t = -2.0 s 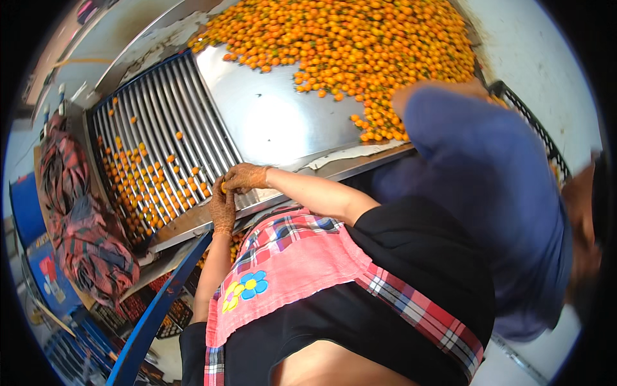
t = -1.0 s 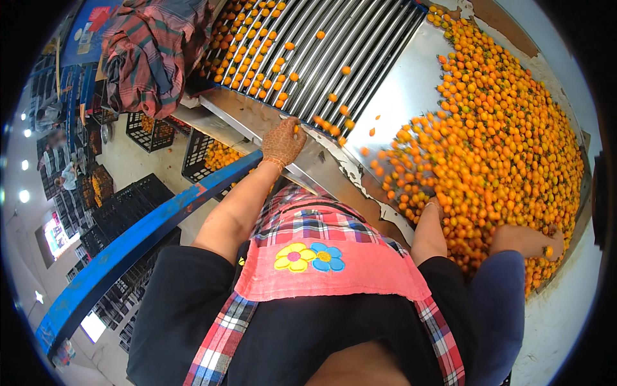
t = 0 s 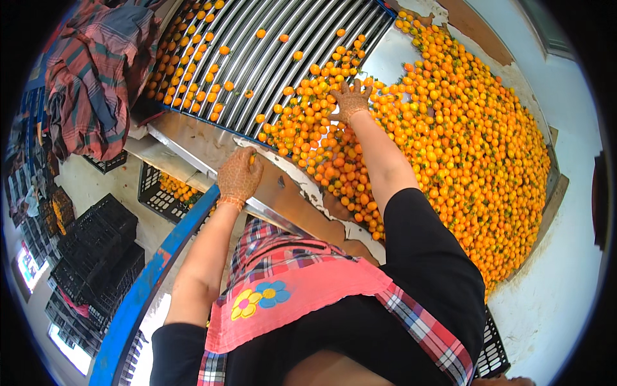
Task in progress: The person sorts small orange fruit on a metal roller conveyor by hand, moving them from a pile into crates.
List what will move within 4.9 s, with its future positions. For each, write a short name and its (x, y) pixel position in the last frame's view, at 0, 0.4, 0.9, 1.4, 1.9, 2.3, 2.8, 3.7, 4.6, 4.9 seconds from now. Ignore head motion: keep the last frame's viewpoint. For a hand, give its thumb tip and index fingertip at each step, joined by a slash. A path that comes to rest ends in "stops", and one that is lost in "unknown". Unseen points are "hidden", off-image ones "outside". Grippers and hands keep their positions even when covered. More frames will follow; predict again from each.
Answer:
handful of small orange fruit: (253, 159) (251, 159) (255, 159) (254, 164) (254, 165) (254, 165) (249, 172) hidden hidden hidden
left hand: (257, 162)/(252, 153) (256, 162)/(251, 153) (260, 162)/(255, 150) (260, 165)/(256, 155) (259, 167)/(256, 157) (259, 168)/(256, 157) (254, 175)/(253, 165) (246, 156)/(251, 146) (267, 164)/(266, 160) (265, 166)/(265, 159)
right hand: (331, 121)/(334, 94) (349, 146)/(351, 131) (324, 147)/(327, 124) (244, 102)/(270, 77) (281, 76)/(301, 56) (260, 111)/(262, 86) (348, 166)/(358, 144) (383, 119)/(401, 104) (404, 135)/(420, 120) (402, 123)/(418, 106)

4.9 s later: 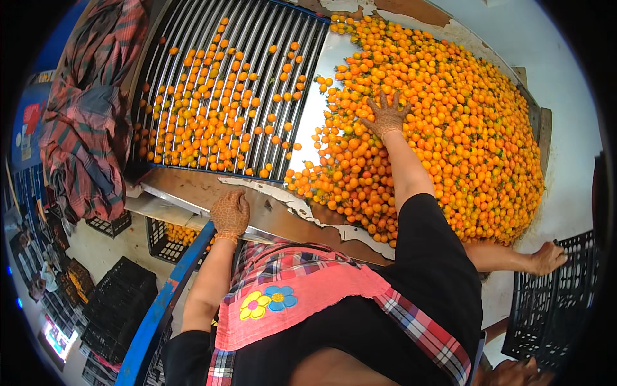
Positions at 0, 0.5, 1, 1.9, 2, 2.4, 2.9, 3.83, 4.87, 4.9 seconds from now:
left hand: (238, 200)/(237, 194) (237, 205)/(234, 200) (239, 211)/(239, 204) (241, 213)/(240, 204) (241, 212)/(240, 203) (240, 211)/(239, 203) (242, 212)/(242, 205) (238, 208)/(238, 202) stops
right hand: (356, 122)/(367, 100) (258, 141)/(249, 121) (192, 149)/(181, 136) (183, 106)/(184, 95) (197, 115)/(198, 101) (188, 159)/(189, 150) (189, 175)/(177, 164) (231, 174)/(213, 171) (246, 160)/(251, 154) (244, 160)/(250, 154)

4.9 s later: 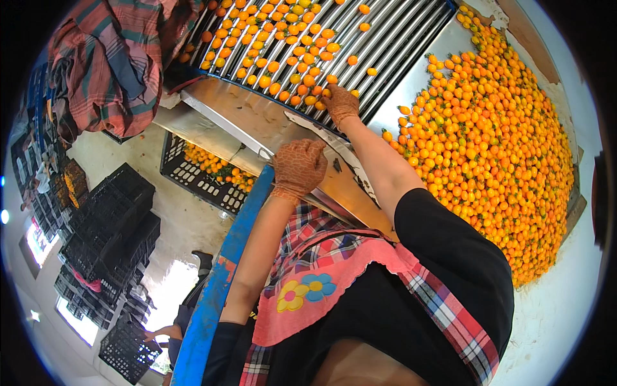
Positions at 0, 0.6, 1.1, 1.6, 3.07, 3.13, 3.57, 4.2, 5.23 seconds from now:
left hand: (319, 154)/(322, 146) (320, 139)/(317, 120) (322, 150)/(313, 139) (316, 139)/(315, 120) (362, 161)/(358, 154) (362, 159)/(359, 153) (358, 156)/(358, 143) (359, 171)/(356, 161) (341, 164)/(338, 159)
right hand: (324, 98)/(331, 94) (319, 138)/(310, 132) (218, 73)/(216, 73) (306, 107)/(303, 105) (411, 202)/(412, 201) (413, 203)/(413, 202) (409, 205)/(416, 198) (386, 183)/(393, 168) (348, 109)/(323, 107)

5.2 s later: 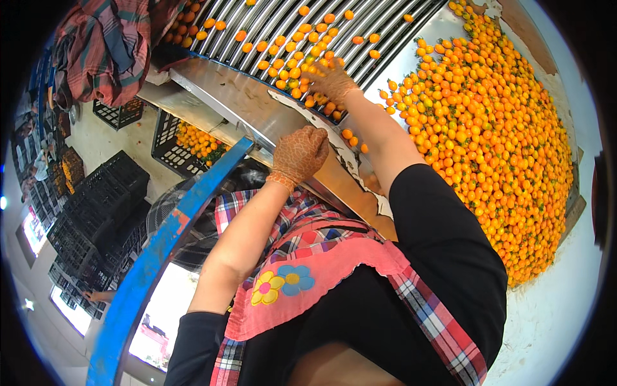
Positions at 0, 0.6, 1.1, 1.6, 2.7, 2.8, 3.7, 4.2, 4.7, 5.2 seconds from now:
handful of small orange fruit: hidden hidden (315, 132) (325, 141) (322, 147) (322, 146) (331, 148) (331, 150) (330, 147) (317, 147)
left hand: (325, 142)/(322, 137) (325, 145)/(324, 138) (330, 137)/(328, 131) (345, 140)/(342, 136) (340, 144)/(342, 137) (340, 144)/(342, 137) (349, 147)/(349, 139) (350, 148)/(350, 141) (348, 145)/(348, 137) (334, 142)/(334, 136)
right hand: (337, 93)/(312, 91) (322, 112)/(322, 93) (336, 124)/(372, 116) (407, 105)/(431, 89) (362, 67)/(364, 58) (368, 59)/(379, 48) (357, 87)/(353, 72) (354, 61)/(362, 54) (304, 57)/(303, 45) (276, 56)/(280, 51)

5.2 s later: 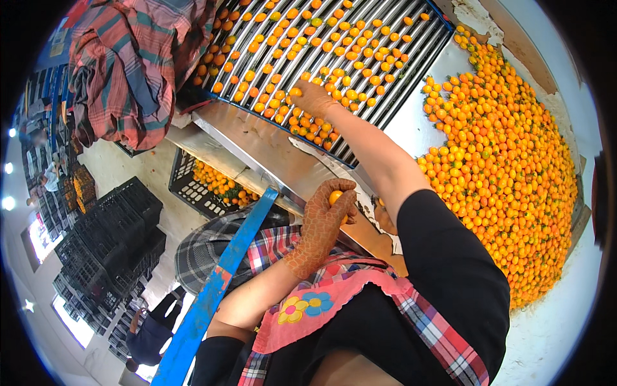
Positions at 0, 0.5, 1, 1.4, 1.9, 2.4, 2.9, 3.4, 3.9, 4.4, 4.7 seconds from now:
handful of small orange fruit: (336, 199) (330, 193) (245, 285) hidden hidden hidden hidden hidden hidden hidden hidden
small yellow-orange fruit: (296, 93) (346, 131) hidden hidden hidden hidden hidden hidden hidden hidden hidden
left hand: (352, 195)/(351, 188) (335, 161)/(338, 159) (253, 284)/(256, 271) (149, 290)/(141, 284) (320, 241)/(313, 224) (333, 229)/(336, 215) (329, 227)/(332, 210) (325, 230)/(326, 216) (326, 230)/(329, 213) (330, 231)/(333, 211) (330, 229)/(334, 211)
right hand: (292, 101)/(295, 95) (360, 125)/(330, 122) (385, 190)/(388, 172) (378, 193)/(405, 177) (410, 133)/(429, 113) (397, 108)/(413, 95) (422, 120)/(437, 105) (397, 162)/(402, 133) (324, 113)/(350, 94) (324, 98)/(335, 75) (343, 153)/(334, 141)

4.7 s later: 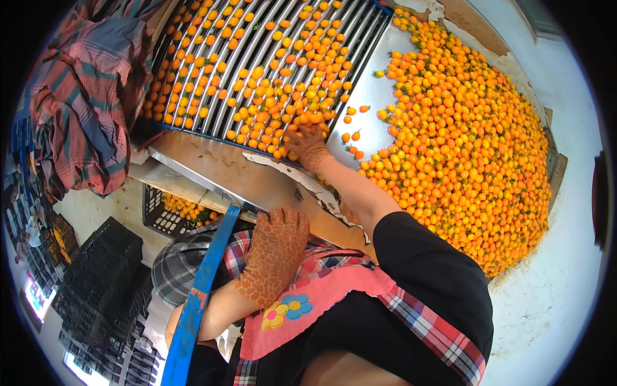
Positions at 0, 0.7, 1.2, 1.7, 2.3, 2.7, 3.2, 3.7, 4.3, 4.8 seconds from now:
small red-orange fruit: hidden hidden hidden hidden hidden hidden (254, 180) (275, 218) (273, 216) (294, 223)
left hand: (294, 233)/(294, 215) (292, 236)/(292, 214) (295, 236)/(295, 213) (304, 243)/(299, 219) (292, 231)/(290, 210) (290, 231)/(287, 215) (249, 177)/(277, 166) (268, 184)/(285, 201) (296, 214)/(290, 211) (322, 231)/(317, 219)
right hand: (299, 156)/(288, 145) (292, 123)/(280, 108) (278, 53)/(268, 37) (292, 103)/(295, 87) (229, 111)/(227, 108) (223, 125)/(213, 112) (260, 193)/(244, 172) (256, 174)/(246, 182) (239, 129)/(226, 106) (350, 194)/(356, 162)

